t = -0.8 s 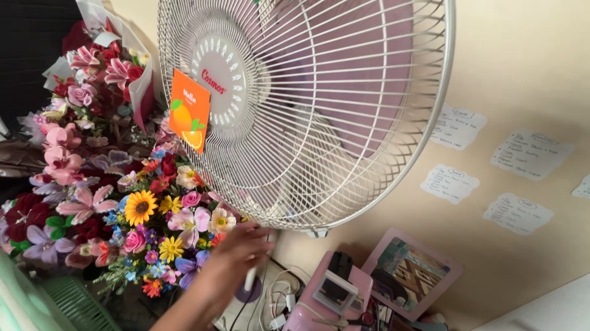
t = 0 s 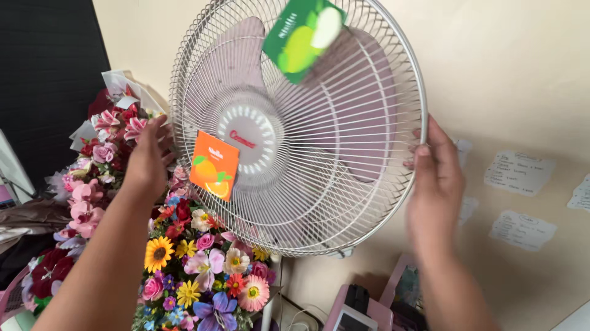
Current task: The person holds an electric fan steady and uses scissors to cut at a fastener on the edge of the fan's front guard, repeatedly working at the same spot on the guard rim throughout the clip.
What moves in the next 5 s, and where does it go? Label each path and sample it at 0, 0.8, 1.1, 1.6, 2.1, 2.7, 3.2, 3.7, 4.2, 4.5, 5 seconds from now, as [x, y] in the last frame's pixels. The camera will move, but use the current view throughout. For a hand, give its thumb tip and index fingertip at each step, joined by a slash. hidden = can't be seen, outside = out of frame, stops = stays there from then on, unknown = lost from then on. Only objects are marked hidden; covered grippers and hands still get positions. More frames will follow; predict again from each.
white electric fan with purple blades: [281, 133] [279, 134] [280, 134] [301, 163] [301, 163] [306, 167] [301, 148] [306, 152] [304, 152] [302, 148] [297, 149]
black and pink scissors: outside outside outside outside outside outside outside [376, 310] [377, 296] [373, 297] [387, 295]
left hand: [151, 112]/[169, 107] [163, 95]/[179, 93] [157, 94]/[172, 94] [222, 241]/[227, 238] [295, 261]/[304, 263] [308, 257]/[315, 260] [319, 266]/[318, 268] [311, 269]/[309, 271] [310, 267]/[306, 274] [311, 267]/[311, 265] [304, 265]/[305, 264]
right hand: [423, 147]/[426, 120] [429, 140]/[422, 128] [424, 141]/[417, 127] [372, 258]/[369, 241] [350, 292]/[344, 277] outside outside outside/[420, 330] outside/[420, 307] outside/[426, 320] [455, 318]/[446, 295]

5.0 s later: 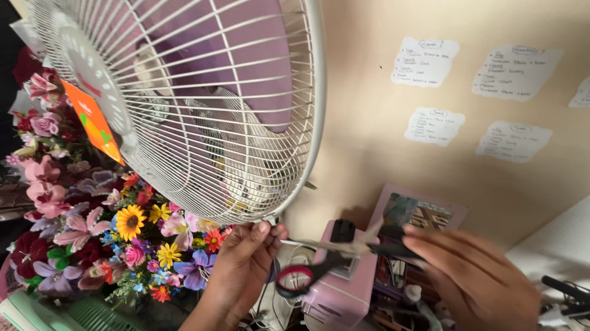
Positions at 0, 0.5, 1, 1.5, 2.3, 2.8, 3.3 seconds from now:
white electric fan with purple blades: [180, 87] [180, 87] [179, 84] [180, 81] stops
black and pink scissors: [352, 250] [344, 229] [337, 224] [340, 228] [335, 225] [325, 221] [328, 230]
left hand: [262, 226]/[264, 224] [264, 226]/[270, 222] [269, 225]/[269, 227] [273, 224]/[271, 227] [272, 220]/[267, 230] stops
right hand: [429, 266]/[419, 243] [411, 238]/[404, 216] [417, 232]/[407, 209] [423, 246]/[409, 215] [409, 234]/[402, 212] [408, 242]/[390, 222] [390, 278]/[383, 261]

